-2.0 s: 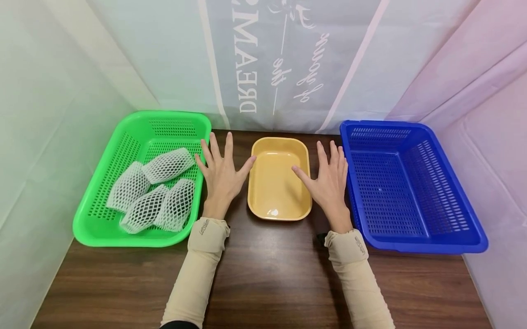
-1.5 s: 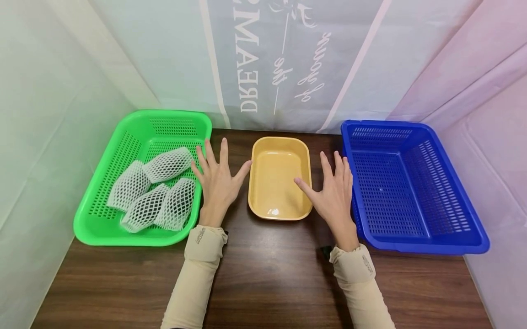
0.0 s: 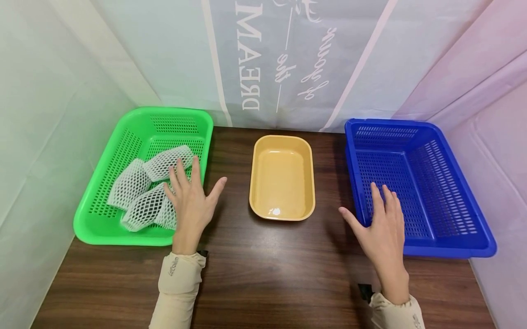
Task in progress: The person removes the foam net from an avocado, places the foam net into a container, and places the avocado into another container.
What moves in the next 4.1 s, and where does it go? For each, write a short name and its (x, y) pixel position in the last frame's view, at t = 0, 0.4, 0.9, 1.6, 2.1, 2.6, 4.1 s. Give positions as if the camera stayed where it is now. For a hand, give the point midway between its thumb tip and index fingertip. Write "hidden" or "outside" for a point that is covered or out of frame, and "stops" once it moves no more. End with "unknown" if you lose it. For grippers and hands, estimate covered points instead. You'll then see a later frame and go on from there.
dark green avocado: (168, 210) (168, 210) (168, 210) (168, 210) (185, 196) (187, 195) (184, 180)
white foam net: (168, 210) (168, 210) (168, 210) (168, 210) (185, 196) (186, 195) (183, 181)
left hand: (211, 167) (202, 169) (186, 171) (184, 187) (184, 196) (185, 196) (182, 185)
right hand: (364, 198) (374, 206) (376, 214) (370, 219) stops

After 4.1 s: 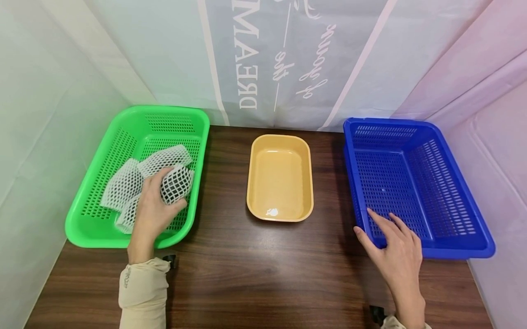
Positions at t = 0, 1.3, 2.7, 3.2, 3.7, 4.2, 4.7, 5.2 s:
dark green avocado: (175, 186) (198, 185) (234, 211) (253, 228) (267, 247) (272, 249) (272, 250) (270, 244)
white foam net: (175, 186) (197, 185) (232, 210) (252, 228) (265, 247) (271, 249) (271, 250) (267, 244)
left hand: (177, 185) (200, 187) (237, 215) (255, 234) (270, 253) (276, 256) (277, 255) (270, 247)
right hand: (367, 223) (367, 222) (367, 224) (364, 226) (351, 234) (323, 242) (318, 243) (317, 243)

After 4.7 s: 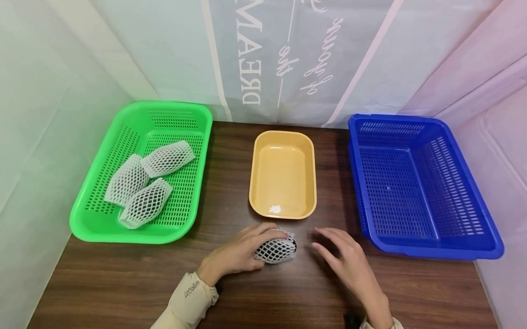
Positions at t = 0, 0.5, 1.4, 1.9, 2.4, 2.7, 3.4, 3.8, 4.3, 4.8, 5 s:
dark green avocado: (274, 248) (272, 242) (274, 238) (275, 238) (276, 238) (278, 239) (282, 241) (286, 241) (292, 240) (299, 239) (302, 238)
white foam net: (273, 248) (269, 242) (270, 238) (269, 238) (269, 238) (269, 239) (270, 241) (271, 241) (271, 241) (267, 238) (265, 236)
left hand: (279, 252) (272, 245) (268, 239) (266, 237) (266, 238) (266, 237) (266, 239) (266, 240) (260, 241) (255, 238) (254, 236)
right hand: (320, 241) (320, 241) (303, 243) (295, 243) (293, 242) (292, 241) (291, 245) (291, 245) (295, 244) (301, 243) (305, 240)

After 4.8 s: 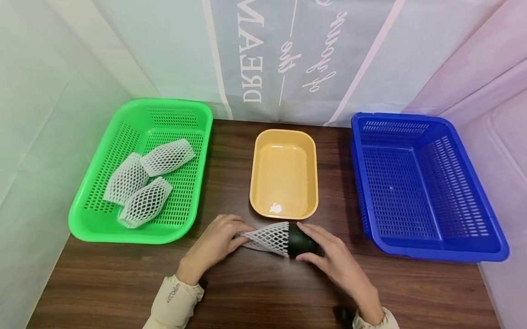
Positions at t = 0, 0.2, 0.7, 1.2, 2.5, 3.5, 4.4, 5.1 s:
dark green avocado: (300, 239) (303, 239) (311, 235) (359, 220) (400, 196) (392, 199) (386, 201) (386, 202)
white foam net: (268, 239) (265, 236) (263, 230) (266, 209) (275, 184) (284, 163) (291, 158) (291, 160)
left hand: (255, 238) (254, 236) (252, 230) (254, 211) (265, 184) (277, 162) (284, 156) (285, 158)
right hand: (303, 243) (306, 241) (317, 238) (362, 220) (407, 197) (402, 197) (396, 198) (398, 203)

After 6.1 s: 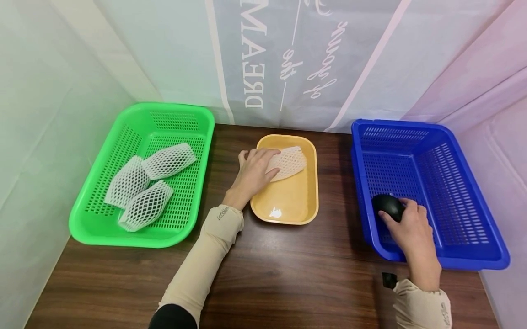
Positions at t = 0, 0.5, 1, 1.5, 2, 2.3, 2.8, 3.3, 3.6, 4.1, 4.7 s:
dark green avocado: (389, 207) (392, 212) (414, 227) (413, 222) stops
left hand: (283, 160) (280, 162) (273, 162) (267, 163) (259, 163) (252, 163) (240, 164) (233, 165) (225, 159) (205, 153) (192, 148)
right hand: (401, 207) (401, 208) (401, 218) (390, 226) (379, 234) (376, 236) stops

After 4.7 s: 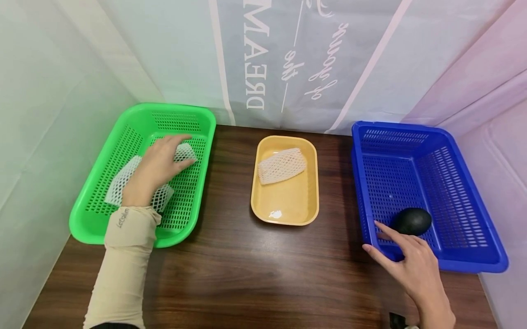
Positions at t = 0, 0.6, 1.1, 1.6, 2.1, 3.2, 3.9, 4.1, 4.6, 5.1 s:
avocado in white foam net: (179, 154) (179, 154) (179, 154) (180, 152) (180, 155) (178, 153) (179, 147) (180, 144) (183, 136) (194, 127)
left hand: (194, 148) (186, 151) (181, 152) (179, 157) (177, 158) (172, 159) (172, 155) (172, 153) (173, 148) (178, 142)

